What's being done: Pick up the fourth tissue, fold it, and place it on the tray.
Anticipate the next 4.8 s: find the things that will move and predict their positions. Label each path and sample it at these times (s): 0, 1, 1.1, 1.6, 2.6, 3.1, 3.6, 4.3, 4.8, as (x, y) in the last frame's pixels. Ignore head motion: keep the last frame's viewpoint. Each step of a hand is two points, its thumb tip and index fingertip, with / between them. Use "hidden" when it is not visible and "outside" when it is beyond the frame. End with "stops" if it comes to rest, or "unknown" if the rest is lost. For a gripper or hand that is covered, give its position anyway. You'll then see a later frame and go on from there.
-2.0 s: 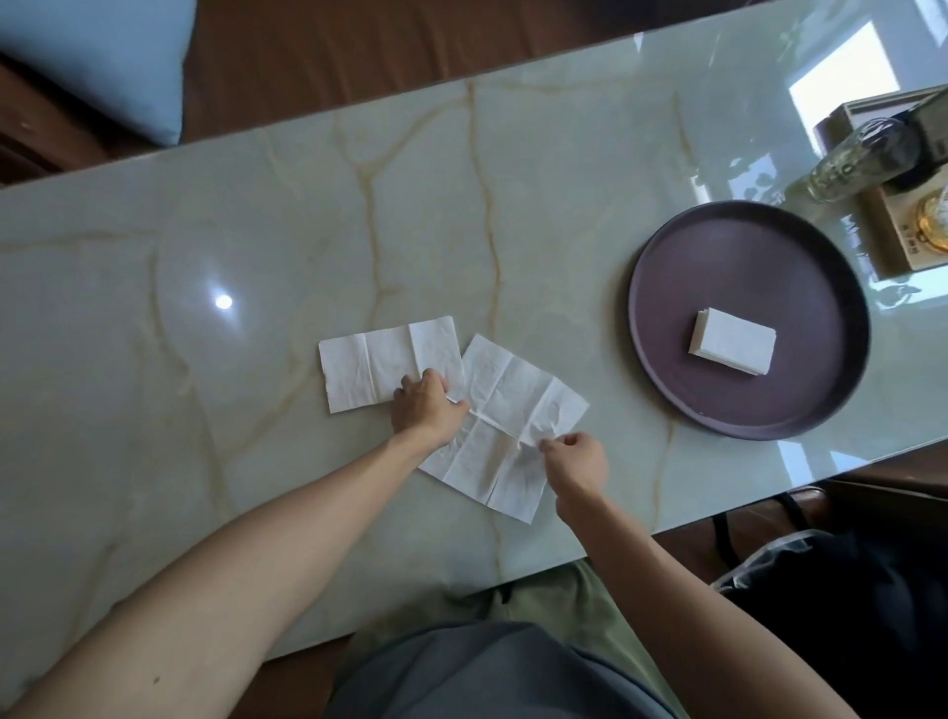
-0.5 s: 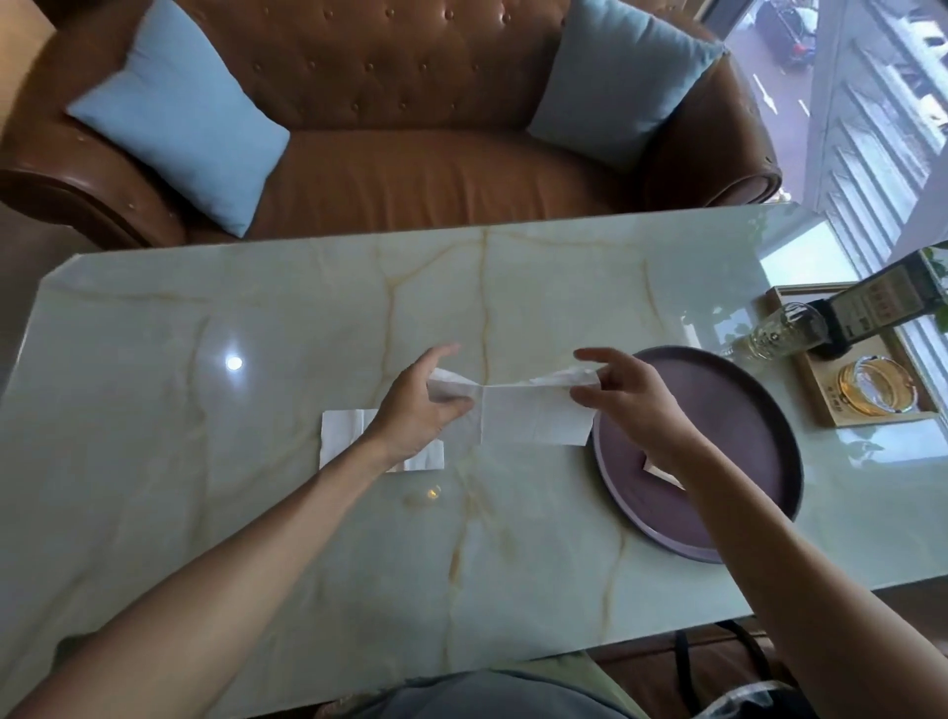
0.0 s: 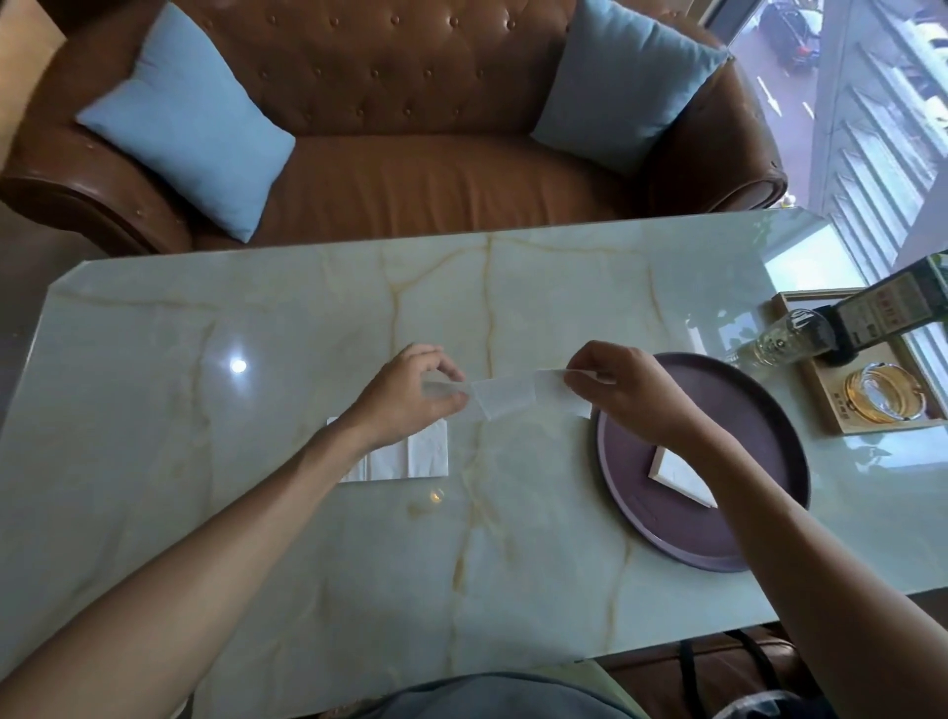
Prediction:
white paper tissue: (511, 396) (500, 397) (502, 396) (497, 395) (537, 395) (545, 395) (525, 372) (518, 369) (522, 382)
left hand: (466, 398)/(459, 380) (473, 368)/(468, 376) (462, 367)/(457, 376) (397, 388)/(390, 393) (507, 384)/(539, 379) (519, 364)/(527, 370) (499, 334)/(500, 350) (499, 376)/(487, 338) (494, 385)/(500, 381)
right hand: (571, 378)/(573, 384) (526, 369)/(539, 383) (537, 368)/(550, 384) (554, 370)/(557, 382) (546, 355)/(551, 367) (557, 368)/(554, 372) (577, 348)/(573, 360) (544, 364)/(550, 337) (536, 403)/(533, 382)

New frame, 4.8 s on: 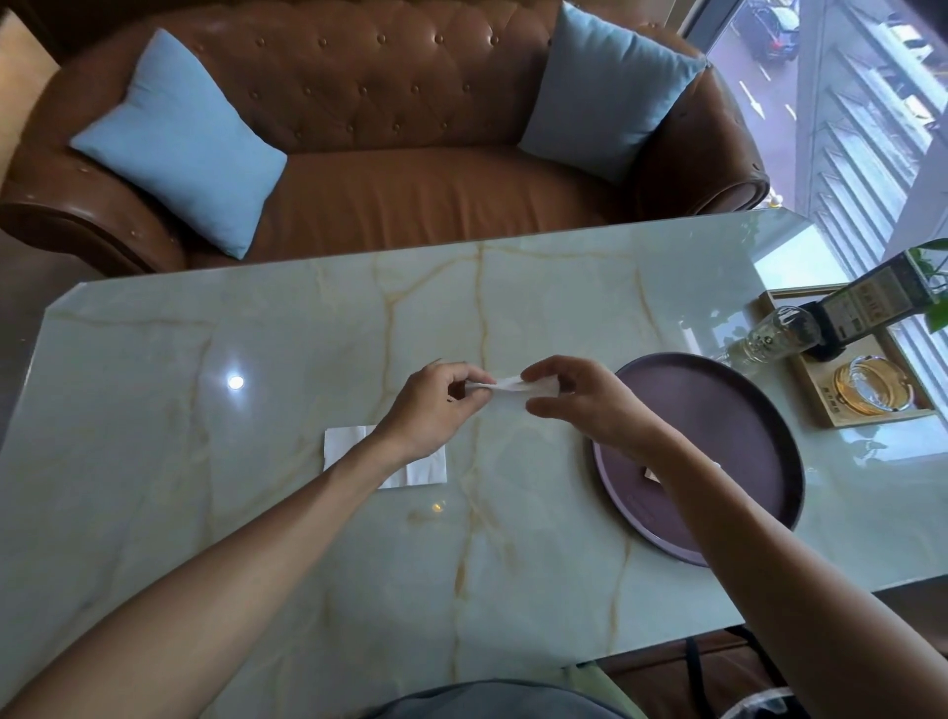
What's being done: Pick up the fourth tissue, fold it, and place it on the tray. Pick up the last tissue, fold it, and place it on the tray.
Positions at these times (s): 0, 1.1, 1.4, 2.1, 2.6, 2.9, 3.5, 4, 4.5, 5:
white paper tissue: (514, 387) (649, 458) (682, 473) (687, 470) stops
white paper tissue: (373, 452) (373, 452) (373, 452) (373, 452) (373, 452) (373, 452) (373, 452) (384, 454) (386, 463) (394, 416)
left hand: (487, 391)/(493, 387) (634, 438)/(633, 439) (651, 460)/(649, 453) (659, 453)/(657, 452) (644, 454)/(639, 453) (607, 434)/(606, 437) (416, 412)/(388, 404) (354, 453)/(316, 444) (346, 465)/(338, 462) (350, 421)/(356, 416)
right hand: (529, 407)/(525, 386) (671, 463)/(656, 456) (702, 478)/(692, 483) (716, 480)/(713, 490) (730, 487)/(728, 494) (742, 466)/(738, 474) (496, 422)/(513, 398) (408, 443)/(411, 400) (411, 444)/(412, 435) (430, 404)/(430, 403)

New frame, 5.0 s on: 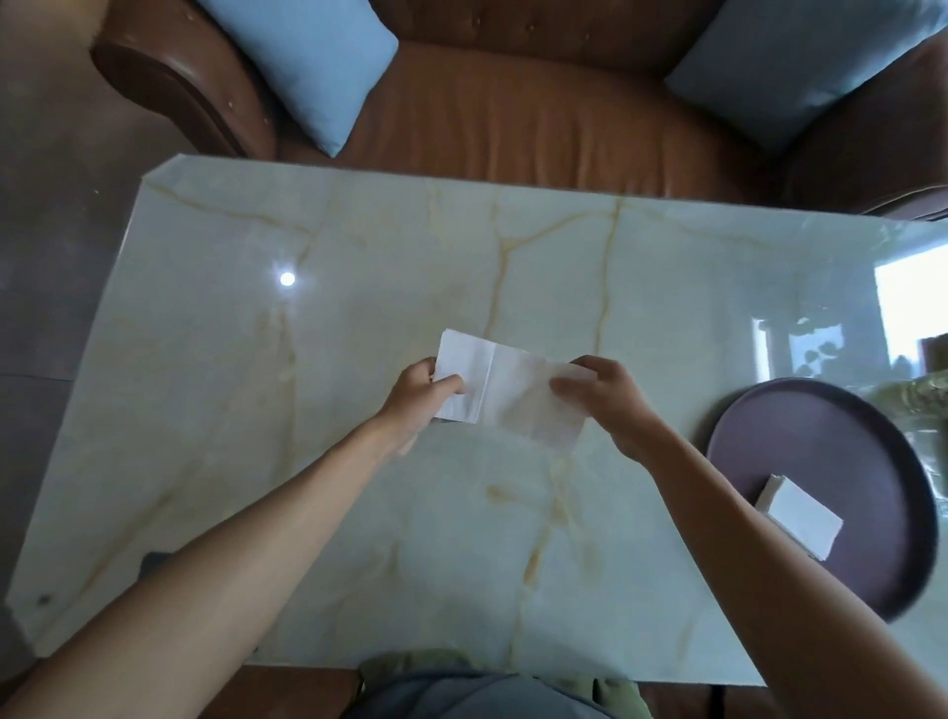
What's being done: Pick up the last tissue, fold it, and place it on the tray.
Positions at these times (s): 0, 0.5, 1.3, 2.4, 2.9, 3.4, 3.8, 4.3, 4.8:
white paper tissue: (511, 390) (621, 426) (632, 434) (625, 402) (611, 408) (641, 431) (680, 450) (777, 494) (817, 516)
left hand: (467, 388)/(469, 380) (556, 388)/(528, 374) (646, 435)/(620, 447) (609, 396)/(594, 359) (599, 426)/(602, 397) (634, 422)/(627, 427) (683, 406)/(678, 421) (795, 456)/(787, 466) (806, 496)/(804, 490)
right hand: (555, 387)/(557, 386) (638, 395)/(631, 410) (637, 434)/(633, 433) (665, 403)/(669, 360) (641, 427)/(637, 412) (654, 429)/(650, 443) (733, 442)/(722, 456) (820, 510)/(794, 504) (860, 533)/(847, 541)

